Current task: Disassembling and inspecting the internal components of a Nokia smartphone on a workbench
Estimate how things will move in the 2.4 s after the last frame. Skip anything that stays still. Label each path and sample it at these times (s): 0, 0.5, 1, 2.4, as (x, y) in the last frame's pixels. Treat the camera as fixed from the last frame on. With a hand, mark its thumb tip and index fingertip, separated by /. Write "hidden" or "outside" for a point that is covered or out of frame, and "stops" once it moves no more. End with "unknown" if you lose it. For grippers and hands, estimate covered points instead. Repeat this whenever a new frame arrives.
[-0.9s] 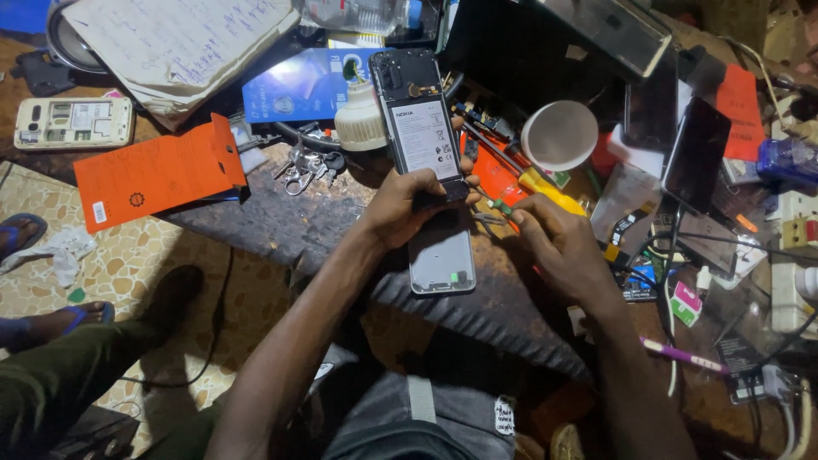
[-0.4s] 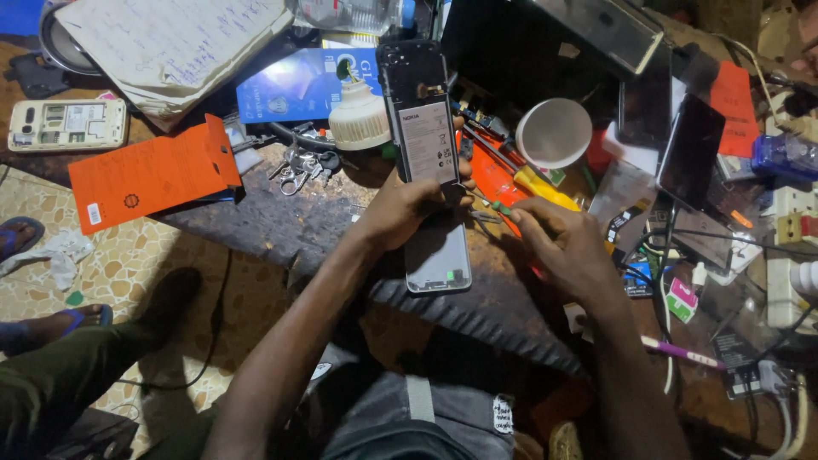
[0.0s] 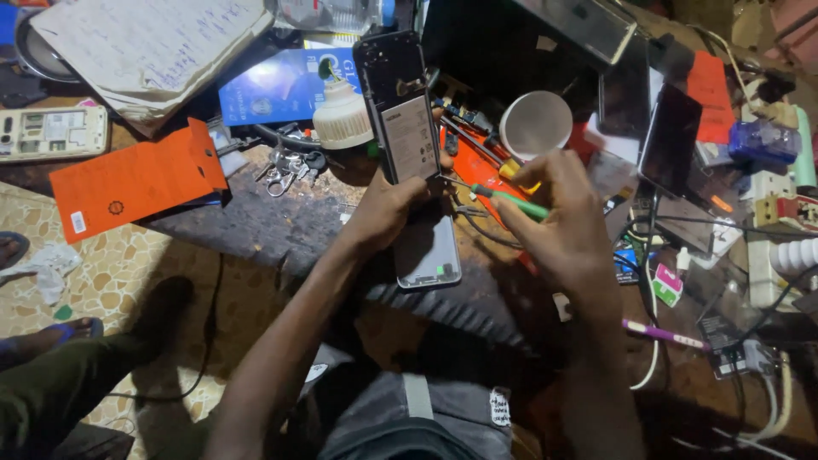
right hand: (495, 199)/(517, 179) (496, 192)/(517, 189) (494, 201)/(515, 200) (497, 205)/(514, 201)

